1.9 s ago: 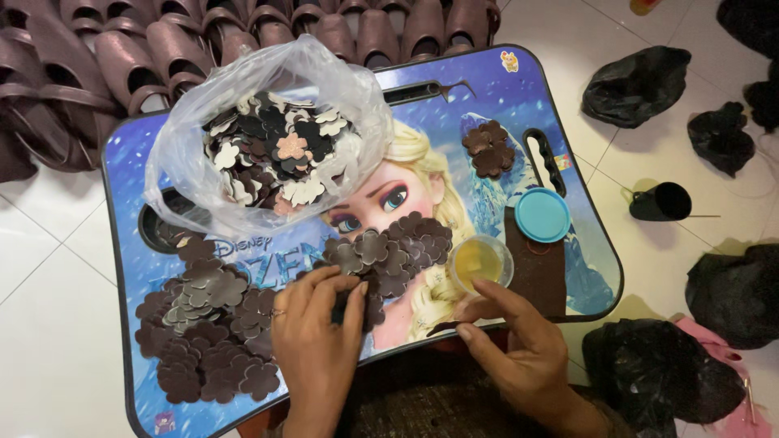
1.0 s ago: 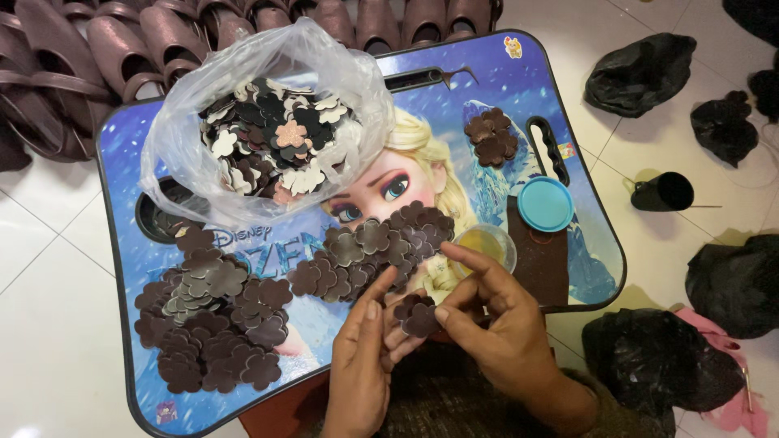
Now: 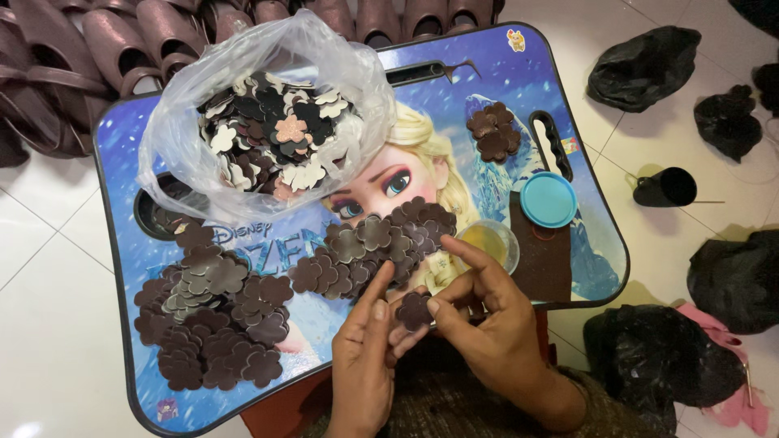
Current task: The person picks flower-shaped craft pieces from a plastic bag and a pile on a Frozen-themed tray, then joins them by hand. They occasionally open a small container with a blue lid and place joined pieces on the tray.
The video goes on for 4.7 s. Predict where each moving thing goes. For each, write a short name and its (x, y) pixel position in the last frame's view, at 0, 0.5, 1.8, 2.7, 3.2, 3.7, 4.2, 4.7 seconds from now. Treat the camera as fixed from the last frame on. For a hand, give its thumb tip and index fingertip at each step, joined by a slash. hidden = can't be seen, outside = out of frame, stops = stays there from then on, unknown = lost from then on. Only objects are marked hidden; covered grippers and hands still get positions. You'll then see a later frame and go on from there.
dark brown flower cutout: (414, 310) (409, 307) (415, 308) (418, 315) (433, 321) (509, 172) (497, 197) (482, 183)
left hand: (380, 303)/(387, 268) (403, 312)/(371, 262) (402, 313)/(355, 264) (412, 324)/(364, 270) (423, 321)/(381, 268) (263, 203)/(254, 188) (248, 181)/(228, 177) (230, 173)/(223, 177)
right hand: (433, 307)/(448, 242) (445, 301)/(464, 235) (432, 311)/(447, 238) (431, 320)/(438, 247) (437, 336)/(447, 258) (517, 184)/(549, 110) (504, 220)/(513, 180) (451, 304)/(468, 255)

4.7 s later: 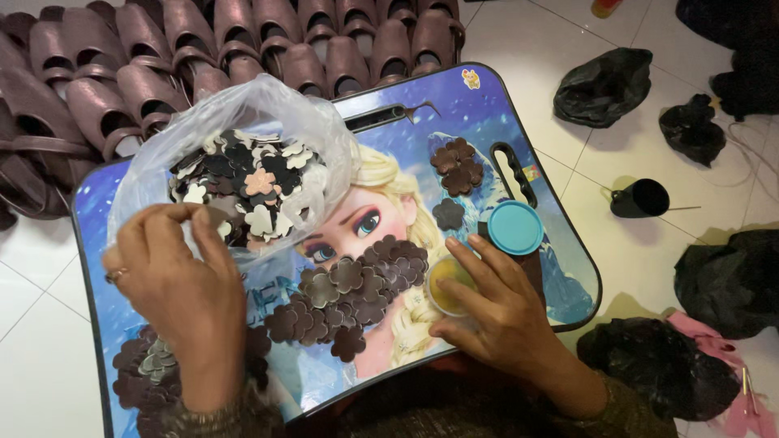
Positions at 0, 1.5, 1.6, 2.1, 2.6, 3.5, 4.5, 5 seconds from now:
brown flower cutout with white back: (219, 215) (344, 299) (348, 302) (387, 315) (402, 333) (407, 341) (422, 362) (432, 345)
left hand: (205, 223)/(199, 228) (350, 320)/(327, 285) (349, 320)/(337, 291) (377, 327)/(379, 305) (386, 337)/(390, 312) (386, 345)/(373, 304) (407, 354)/(401, 307) (366, 282)/(346, 272)
right hand: (433, 332)/(446, 282) (454, 346)/(469, 306) (455, 348)/(470, 308) (468, 377)/(452, 351) (436, 352)/(416, 337) (428, 359)/(407, 339) (442, 359)/(445, 331) (456, 348)/(466, 303)

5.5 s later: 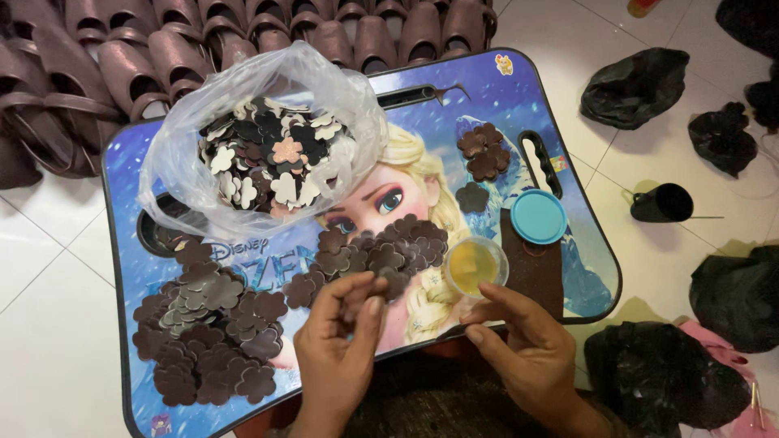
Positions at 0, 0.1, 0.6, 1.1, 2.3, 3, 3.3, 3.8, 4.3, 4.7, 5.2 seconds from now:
brown flower cutout with white back: (458, 328) (451, 327) (435, 333) (419, 324) (410, 329) (412, 327) (414, 327) (418, 326) (408, 332) (486, 204) (502, 179)
dark brown flower cutout: (391, 283) (393, 296) (410, 322) (415, 326) (410, 329) (412, 327) (414, 327) (418, 326) (408, 332) (486, 204) (502, 179)
left hand: (376, 302)/(371, 281) (378, 306)/(363, 276) (389, 329)/(382, 284) (392, 332)/(378, 283) (403, 333)/(365, 283) (408, 338)/(360, 284) (409, 338)/(363, 283) (396, 328)/(367, 280) (406, 338)/(358, 282) (359, 319)/(327, 277) (333, 310)/(311, 277)
right hand: (474, 336)/(486, 286) (470, 336)/(480, 284) (455, 332)/(460, 273) (442, 324)/(450, 270) (434, 335)/(446, 267) (432, 330)/(441, 267) (431, 329)/(442, 266) (433, 327)/(444, 264) (424, 337)/(432, 270) (509, 217)/(536, 155) (482, 211)/(503, 143)

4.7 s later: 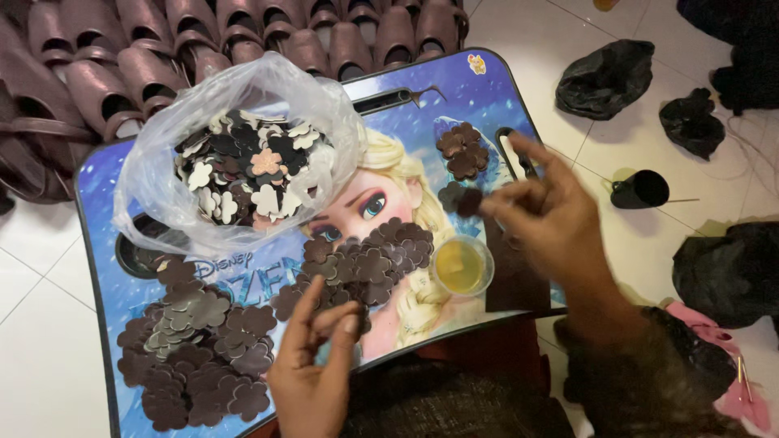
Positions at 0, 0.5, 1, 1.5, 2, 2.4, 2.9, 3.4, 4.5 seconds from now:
dark brown flower cutout: (450, 196) (450, 196) (456, 150) hidden hidden hidden hidden hidden hidden
brown flower cutout with white back: (470, 202) (484, 176) hidden hidden hidden hidden hidden hidden hidden
dark brown flower cutout: (470, 202) (484, 176) hidden hidden hidden hidden hidden hidden hidden
white flower cutout: hidden hidden hidden hidden hidden hidden (372, 325) (380, 321) (311, 318)
left hand: (352, 325)/(317, 285) (326, 318)/(301, 287) (328, 317)/(308, 289) (287, 300)/(263, 275) (318, 249)/(306, 238) (309, 241)/(302, 238) (355, 315)/(364, 295) (383, 327)/(361, 294) (260, 223)/(236, 210)
right hand: (493, 213)/(515, 151) (467, 209)/(482, 141) (465, 165)/(455, 117) (478, 181)/(445, 145) (495, 201)/(489, 154) (472, 288)/(471, 253) (439, 316)/(455, 271) (467, 306)/(474, 286) (479, 291)/(490, 270)

